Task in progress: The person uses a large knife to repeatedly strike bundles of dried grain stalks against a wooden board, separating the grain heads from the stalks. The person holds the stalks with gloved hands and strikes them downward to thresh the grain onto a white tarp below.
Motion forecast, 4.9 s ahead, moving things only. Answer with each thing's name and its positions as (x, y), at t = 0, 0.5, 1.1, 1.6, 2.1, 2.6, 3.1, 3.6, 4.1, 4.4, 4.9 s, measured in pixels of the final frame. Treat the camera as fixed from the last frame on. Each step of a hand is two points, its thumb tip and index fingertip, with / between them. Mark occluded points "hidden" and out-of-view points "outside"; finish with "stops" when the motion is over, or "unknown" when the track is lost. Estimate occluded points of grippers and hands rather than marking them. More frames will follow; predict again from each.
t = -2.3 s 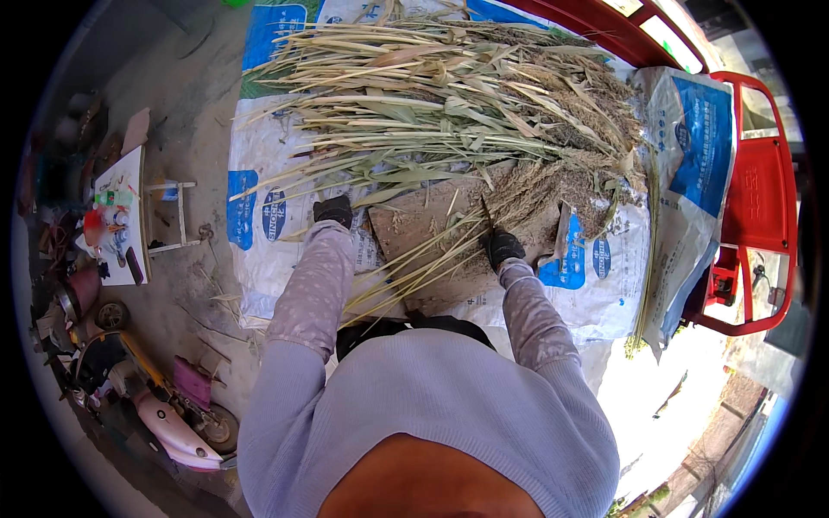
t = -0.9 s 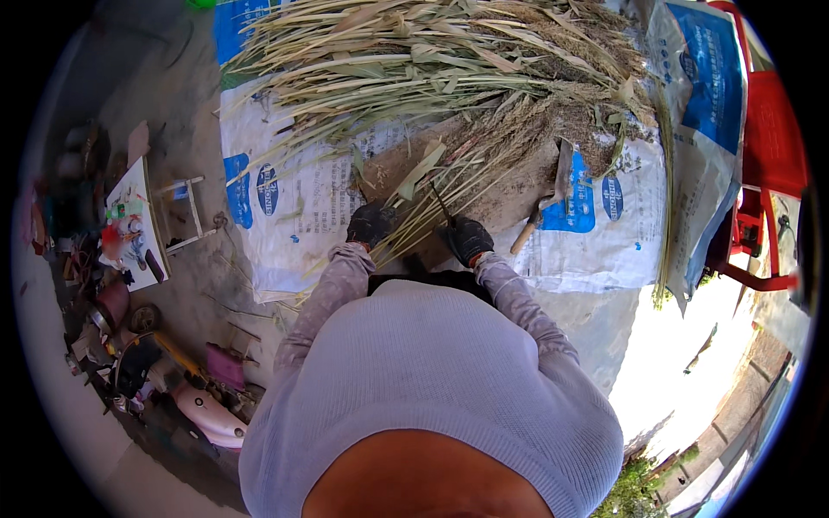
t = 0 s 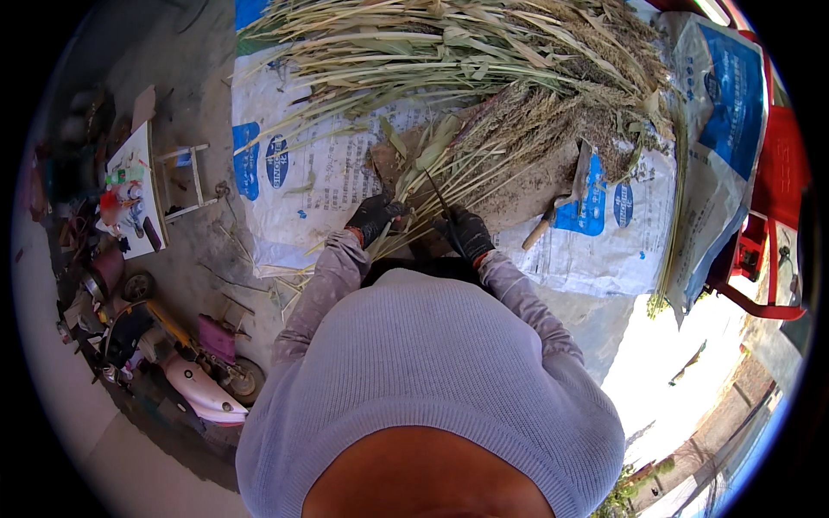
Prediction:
large dark knife: (439, 196) (432, 201) (432, 204) (441, 218) (482, 166) (500, 165) (485, 174) (480, 196) (427, 211) (419, 215) (413, 221)
bundle of stripped grain stalks: (464, 179) (471, 181) (475, 173) (475, 173) (480, 170) (457, 183) (457, 183) (457, 183) (459, 184) (464, 189) (453, 189)
left hand: (397, 204)/(397, 211) (407, 213)/(405, 219) (407, 210)/(411, 219) (404, 209)/(401, 218) (407, 220)/(408, 227) (292, 242)/(299, 236) (266, 283)/(261, 285) (355, 140)/(354, 132) (379, 221)/(369, 219) (395, 223)/(385, 218) (353, 253)/(355, 251)
right hand: (435, 222)/(446, 212) (432, 234)/(437, 220) (441, 228)/(446, 220) (454, 250)/(453, 234) (450, 188)/(454, 187) (490, 189)/(501, 182) (463, 196)/(474, 191) (468, 228)/(480, 214) (440, 239)/(440, 226) (423, 243)/(431, 229) (422, 248)/(429, 228)

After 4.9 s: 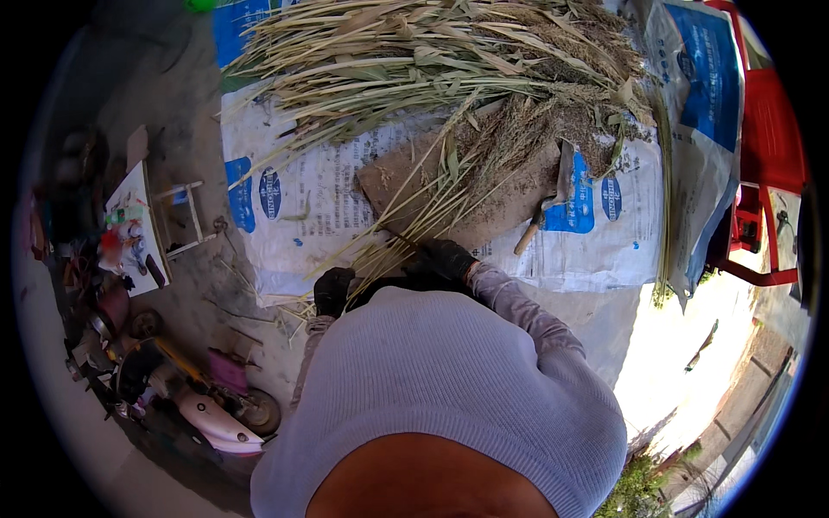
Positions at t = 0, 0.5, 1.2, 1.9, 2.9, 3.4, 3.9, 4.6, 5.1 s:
large dark knife: (404, 240) (464, 173) (463, 206) (458, 202) (443, 194) (449, 192) (446, 193) (439, 196) (427, 203)
left hand: (350, 276)/(352, 274) (318, 348)/(317, 351) (349, 154)/(344, 148) (361, 254)/(356, 253) (308, 313)/(304, 311) (330, 313)/(323, 303) (309, 335)/(302, 335) (308, 236)/(303, 228) (400, 113)/(401, 90)
right hand: (415, 264)/(420, 244) (452, 196)/(460, 195) (454, 235)/(464, 225) (453, 234)/(463, 215) (440, 220)/(455, 219) (445, 214)/(458, 219) (441, 215)/(457, 215) (435, 218)/(449, 217) (431, 227)/(437, 227)

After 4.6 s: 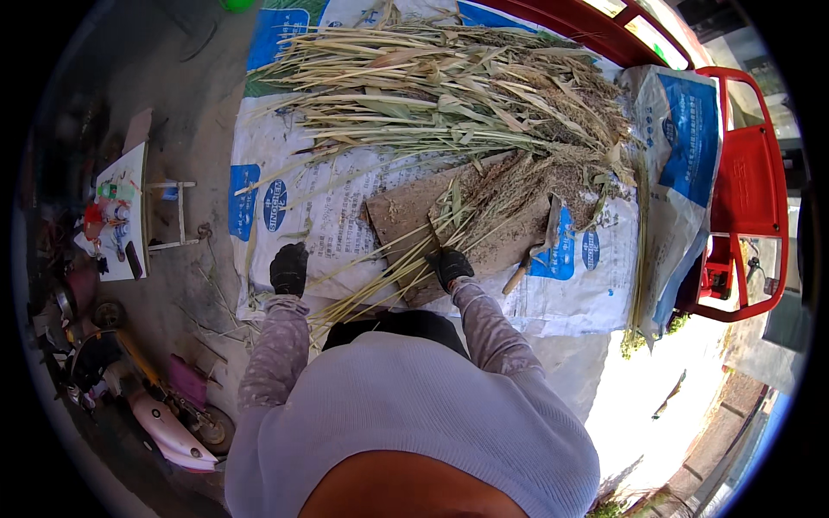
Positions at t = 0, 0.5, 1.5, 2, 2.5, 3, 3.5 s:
large dark knife: (435, 234) (423, 240) (446, 240) (476, 228) stops
left hand: (305, 255)/(301, 246) (409, 153)/(414, 132) (395, 254)/(388, 252) (408, 264)/(410, 263) (282, 365)/(271, 360) (402, 144)/(400, 128) (395, 233)/(388, 227)
right hand: (429, 255)/(441, 256) (425, 262)/(430, 264) (440, 267)/(446, 261) (474, 246)/(482, 245) stops

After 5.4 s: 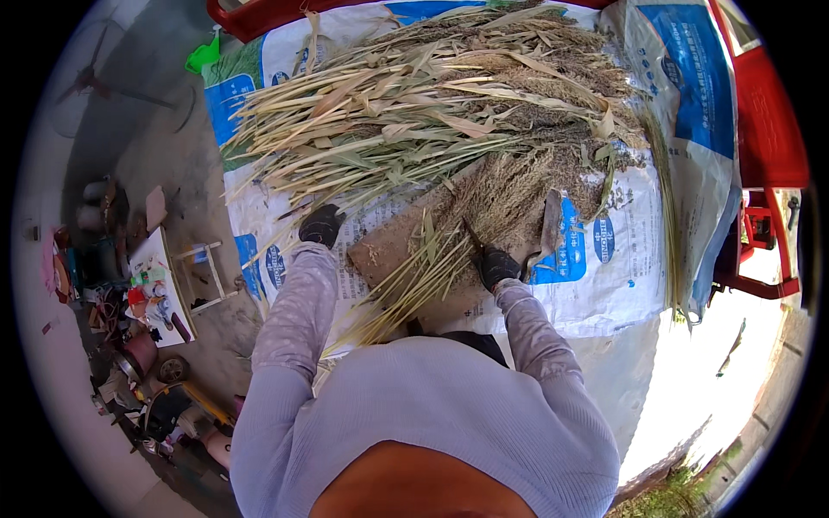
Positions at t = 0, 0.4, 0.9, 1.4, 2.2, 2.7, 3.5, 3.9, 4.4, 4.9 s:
bundle of stripped grain stalks: (438, 262) (438, 262) (437, 258) (443, 257) (440, 261) (440, 261) (440, 261) (440, 261) (419, 278) (433, 268)
left hand: (345, 219)/(335, 209) (351, 324)/(354, 327) (372, 339)/(375, 331) (396, 304)/(397, 309) (284, 388)/(273, 389) (352, 202)/(345, 188) (345, 315)/(344, 312) (346, 333)/(342, 327) (320, 352)/(312, 344) (266, 430)/(262, 430)

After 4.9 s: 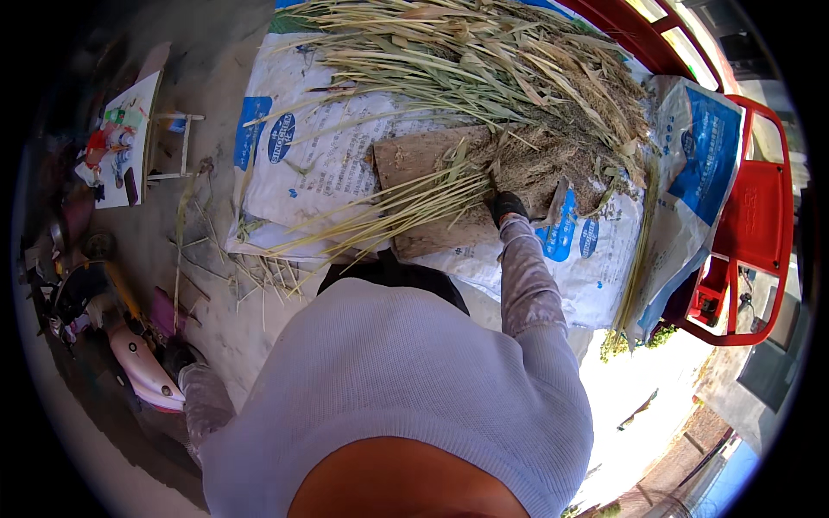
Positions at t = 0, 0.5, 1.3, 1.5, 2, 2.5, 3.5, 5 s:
large dark knife: (494, 184) (486, 203) (532, 196) (508, 167) (505, 172) (505, 172) (479, 172) (497, 187)
left hand: (191, 327)/(185, 327) (295, 225)/(288, 219) (469, 197)/(467, 194) (456, 193)/(453, 192) (469, 118)/(470, 107) (403, 189)/(399, 186) (225, 355)/(218, 357) (352, 243)/(348, 243)
right hand: (488, 199)/(496, 203) (479, 226)/(493, 220) (516, 216)/(522, 214) (502, 182)/(506, 186) (500, 186)/(503, 192) (501, 183)/(504, 187) (484, 192)/(489, 193) (491, 211)/(495, 209)

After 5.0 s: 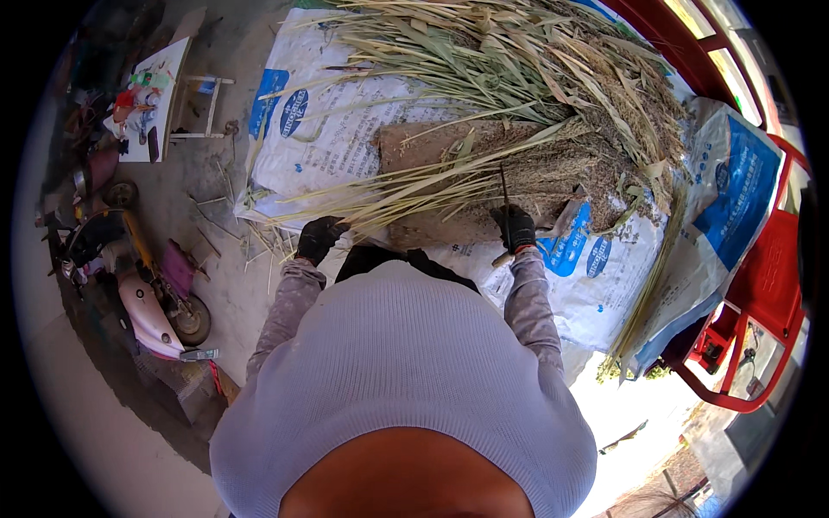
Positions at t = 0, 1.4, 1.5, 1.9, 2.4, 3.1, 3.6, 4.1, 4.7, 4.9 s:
large dark knife: (504, 188) (426, 221) (473, 197) (547, 170) (494, 184) (485, 190) (485, 186) stops
left hand: (345, 226)/(342, 225) (269, 236)/(254, 222) (291, 174)/(273, 157) (434, 162)/(432, 151) (349, 229)/(348, 224) (294, 258)/(287, 264) (215, 308)/(208, 314) (411, 232)/(410, 218) (306, 222)/(303, 219) (318, 210)/(286, 191)
right hand: (494, 212)/(500, 210) (426, 251)/(434, 237) (461, 224)/(470, 223) (531, 182)/(540, 185) (485, 206)/(495, 207) (480, 206)/(488, 206) stops

